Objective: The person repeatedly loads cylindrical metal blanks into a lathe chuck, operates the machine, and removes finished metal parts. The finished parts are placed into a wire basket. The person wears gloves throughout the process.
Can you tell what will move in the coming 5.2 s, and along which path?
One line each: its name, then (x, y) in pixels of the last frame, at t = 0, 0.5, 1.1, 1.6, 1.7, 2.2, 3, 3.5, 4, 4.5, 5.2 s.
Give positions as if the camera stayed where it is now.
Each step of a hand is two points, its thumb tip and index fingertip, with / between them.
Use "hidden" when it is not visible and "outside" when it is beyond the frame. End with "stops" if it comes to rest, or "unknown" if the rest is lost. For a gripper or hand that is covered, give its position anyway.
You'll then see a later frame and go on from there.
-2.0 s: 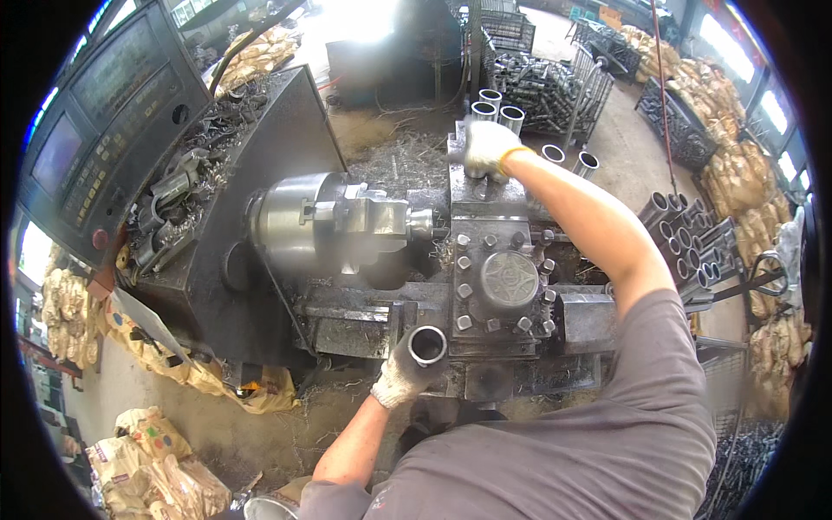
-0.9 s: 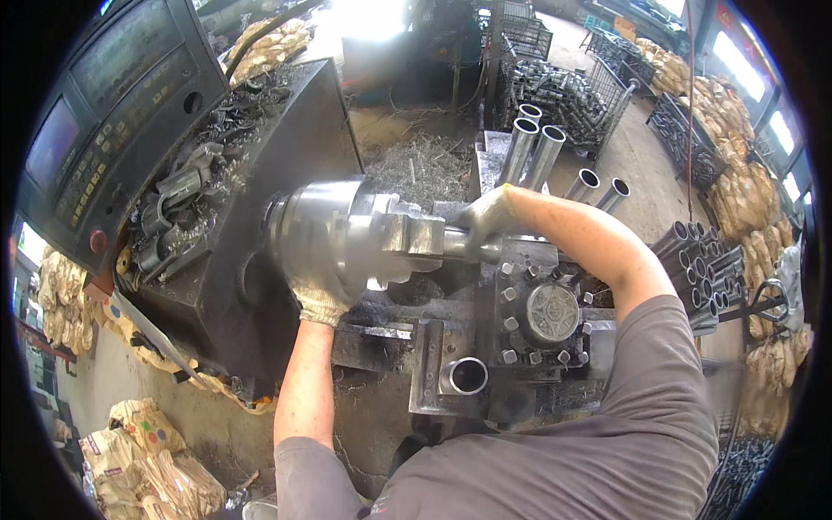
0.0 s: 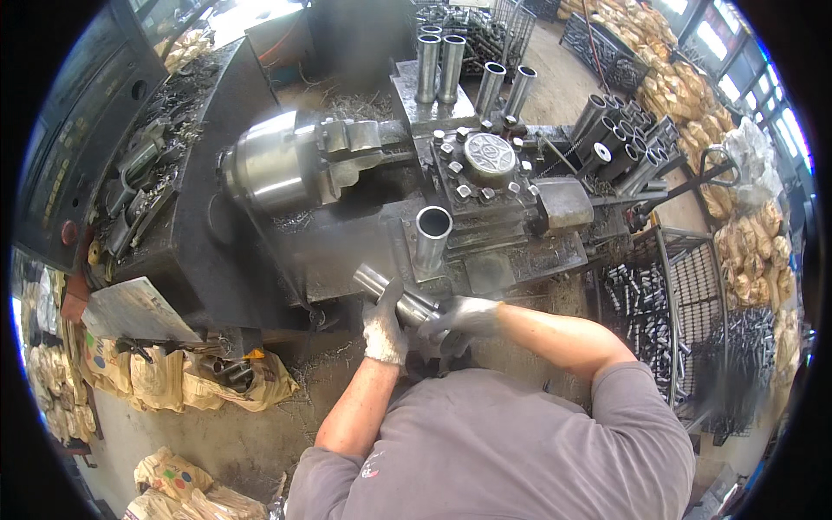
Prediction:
hollow steel tube: (430, 242) (430, 242) (347, 282) (367, 191) (340, 150) (390, 143) (393, 141) (393, 141) (393, 141) hidden hidden
hollow steel tube: (394, 295) (512, 254) (509, 250) (509, 250) (509, 250) (509, 250) (509, 250) (509, 250) (497, 256) outside outside
curved steel half sleeve: (416, 307) (413, 291) (411, 274) (407, 225) (387, 156) hidden hidden hidden hidden hidden hidden
curved steel half sleeve: (411, 317) (416, 286) (338, 295) (391, 244) hidden hidden hidden hidden hidden hidden hidden
left hand: (393, 282)/(394, 277) (406, 273)/(381, 251) (293, 265)/(335, 250) (365, 214)/(396, 210) (380, 207)/(391, 205) (264, 363)/(277, 359) (178, 337)/(159, 335) (151, 220)/(129, 207) (418, 420)/(408, 416) outside (630, 497)/(635, 486)
right hand: (422, 330)/(419, 324) (479, 274)/(481, 262) (412, 289)/(416, 279) (399, 261)/(397, 211) (412, 189)/(383, 125) (413, 166)/(399, 147) (504, 116)/(503, 99) (579, 243)/(578, 227) (486, 284)/(487, 261) outside/(408, 515) outside

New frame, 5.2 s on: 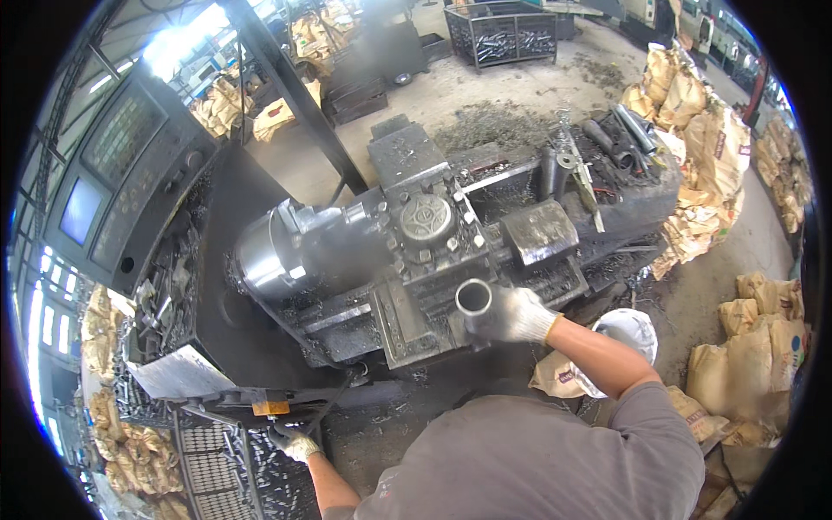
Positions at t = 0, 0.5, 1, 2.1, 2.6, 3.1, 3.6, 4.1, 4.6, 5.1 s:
hollow steel tube: (474, 308) (471, 307) (471, 307) (471, 307) (471, 307) (471, 307) (471, 307) (476, 309) (357, 377) (294, 300)
hollow steel tube: (370, 212) (370, 212) (370, 212) (413, 101) (349, 334) (450, 350) (528, 381) hidden hidden hidden
curved steel half sleeve: hidden hidden hidden (434, 123) (392, 344) (369, 368) (350, 382) (349, 361) (358, 372) (341, 322)
curved steel half sleeve: hidden hidden hidden hidden (387, 328) (392, 322) (392, 322) (392, 322) (399, 322) (326, 297)
left hand: (275, 425)/(271, 428) (322, 366)/(304, 361) (297, 265)/(270, 232) (289, 251)/(264, 230) (379, 321)/(385, 312) (346, 343)/(377, 326) (332, 358)/(369, 353) (321, 336)/(347, 334) (343, 335)/(368, 336) (379, 294)/(387, 289)
right hand: (479, 329)/(482, 299) (385, 232)/(390, 216) (432, 133)/(439, 133) (428, 150)/(437, 121) (400, 366)/(403, 314) (478, 392)/(479, 357) (560, 407)/(562, 386) (507, 323)/(524, 288) (410, 333)/(418, 317) (349, 323)/(340, 276)

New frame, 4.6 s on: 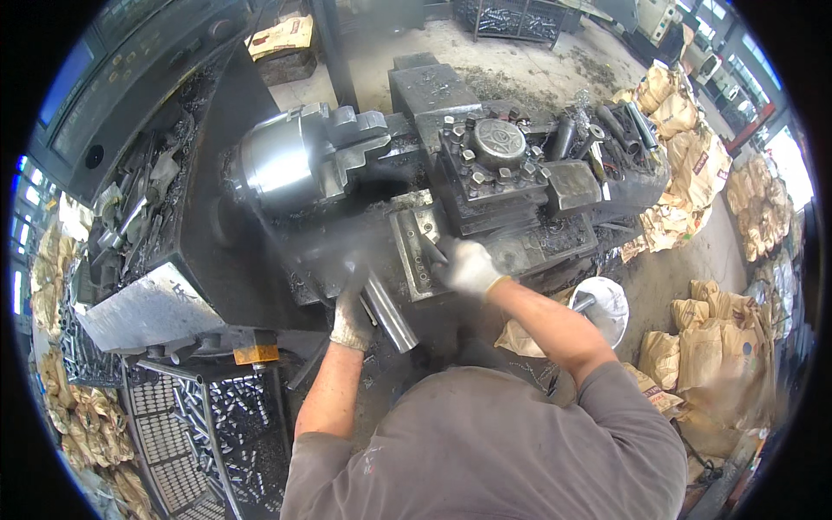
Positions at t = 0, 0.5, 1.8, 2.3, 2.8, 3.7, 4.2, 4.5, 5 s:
hollow steel tube: (383, 309) (358, 195) (396, 129) (396, 129) hidden hidden hidden hidden hidden
hollow steel tube: hidden hidden hidden hidden hidden hidden hidden (223, 416) (260, 378)
hollow steel tube: hidden hidden hidden hidden hidden hidden hidden (221, 409) (260, 368)
curved steel half sleeve: (368, 308) (392, 236) hidden hidden hidden hidden hidden hidden hidden
curved steel half sleeve: (430, 250) (398, 197) hidden hidden hidden hidden hidden hidden hidden
left hand: (355, 263)/(381, 267) (393, 222)/(396, 219) (251, 377)/(242, 381) (193, 95)/(166, 65) (348, 382)/(340, 379) (644, 493)/(652, 480) outside outside (245, 512)/(252, 513)
right hand: (433, 265)/(438, 250) (406, 236)/(391, 183) (437, 113)/(429, 93) (485, 285)/(475, 267) (415, 357)/(404, 348) outside/(408, 519) (297, 503)/(297, 497) (212, 412)/(212, 405) (249, 369)/(250, 364)

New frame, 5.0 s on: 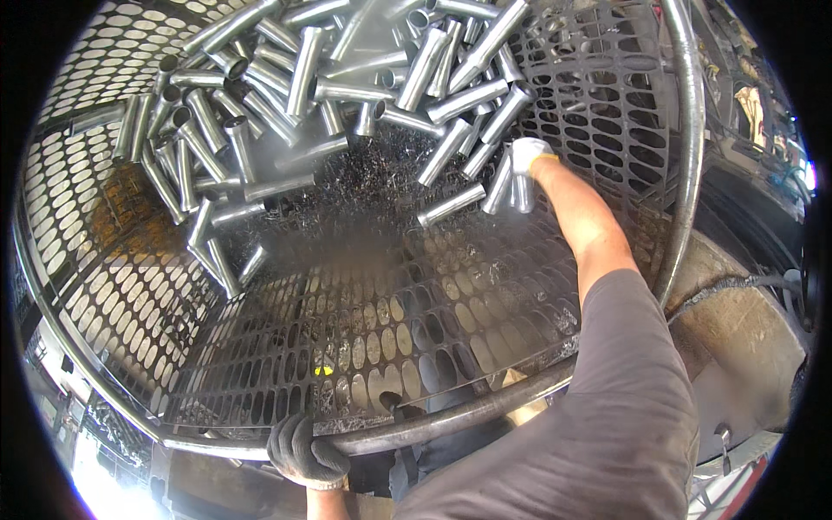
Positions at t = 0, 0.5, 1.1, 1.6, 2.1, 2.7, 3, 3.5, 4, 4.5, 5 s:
hollow steel tube: (499, 183) (489, 173) outside outside outside outside outside outside stops
hollow steel tube: (521, 190) (491, 195) outside outside outside stops
left hand: (317, 437)/(307, 422) (322, 426)/(315, 411) outside outside outside outside outside outside outside outside outside
right hand: (516, 166)/(518, 159) (497, 203)/(501, 197) outside outside outside outside outside outside outside outside outside

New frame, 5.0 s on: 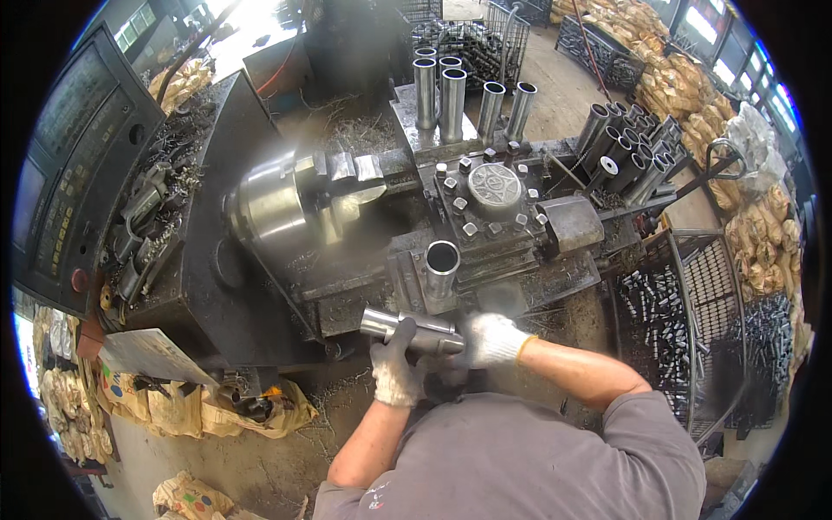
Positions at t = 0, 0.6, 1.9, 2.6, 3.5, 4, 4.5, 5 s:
hollow steel tube: (406, 330) (518, 276) (513, 287) (513, 287) (513, 287) (513, 287) (435, 410) outside
hollow steel tube: (441, 270) (441, 270) (363, 164) (400, 178) (390, 169) (390, 169) hidden hidden
curved steel half sleeve: (433, 329) hidden (398, 158) hidden hidden hidden hidden hidden
curved steel half sleeve: (426, 346) (430, 316) hidden hidden hidden hidden hidden hidden
left hand: (408, 323)/(406, 317) (441, 297)/(407, 265) (395, 261)/(386, 248) (261, 416)/(277, 410) (118, 244)/(92, 230) (389, 397)/(384, 393) (449, 503)/(448, 502) (574, 499)/(577, 497)
right hand: (442, 362)/(451, 327) (495, 313)/(495, 283) (425, 184)/(393, 136) (428, 192)/(427, 176) (585, 209)/(580, 191) (549, 290)/(545, 263) (443, 416)/(438, 402) outside

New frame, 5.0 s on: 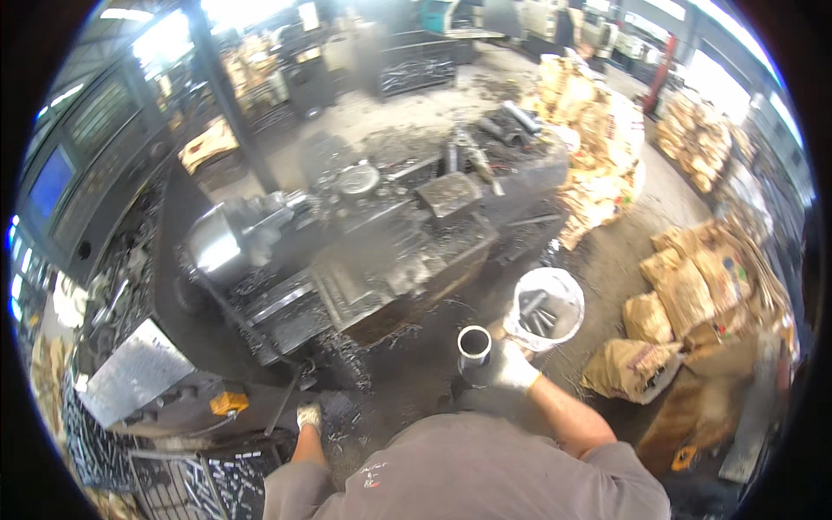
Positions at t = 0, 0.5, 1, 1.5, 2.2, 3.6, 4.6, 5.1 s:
hollow steel tube: (473, 354) (401, 262) (404, 246) (404, 246) (404, 246) (404, 246) (369, 315) (288, 294)
hollow steel tube: (299, 203) (299, 203) (299, 203) (299, 203) (298, 203) (365, 306) hidden hidden
curved steel half sleeve: hidden hidden hidden hidden hidden (347, 322) (352, 338) (290, 313)
curved steel half sleeve: hidden hidden hidden hidden hidden hidden (328, 277) (305, 277)
left hand: (322, 409)/(316, 406) (233, 437)/(230, 443) (291, 379)/(287, 380) (246, 252)/(218, 221) (232, 231)/(211, 210) (322, 306)/(339, 303) (327, 303)/(357, 302) (259, 293)/(283, 277)
right hand: (465, 369)/(470, 353) (413, 281)/(406, 259) (318, 204)/(307, 200) (368, 140)/(370, 137) (311, 217)/(312, 218) (401, 341)/(404, 330) (370, 316)/(354, 288) (306, 286)/(317, 281)

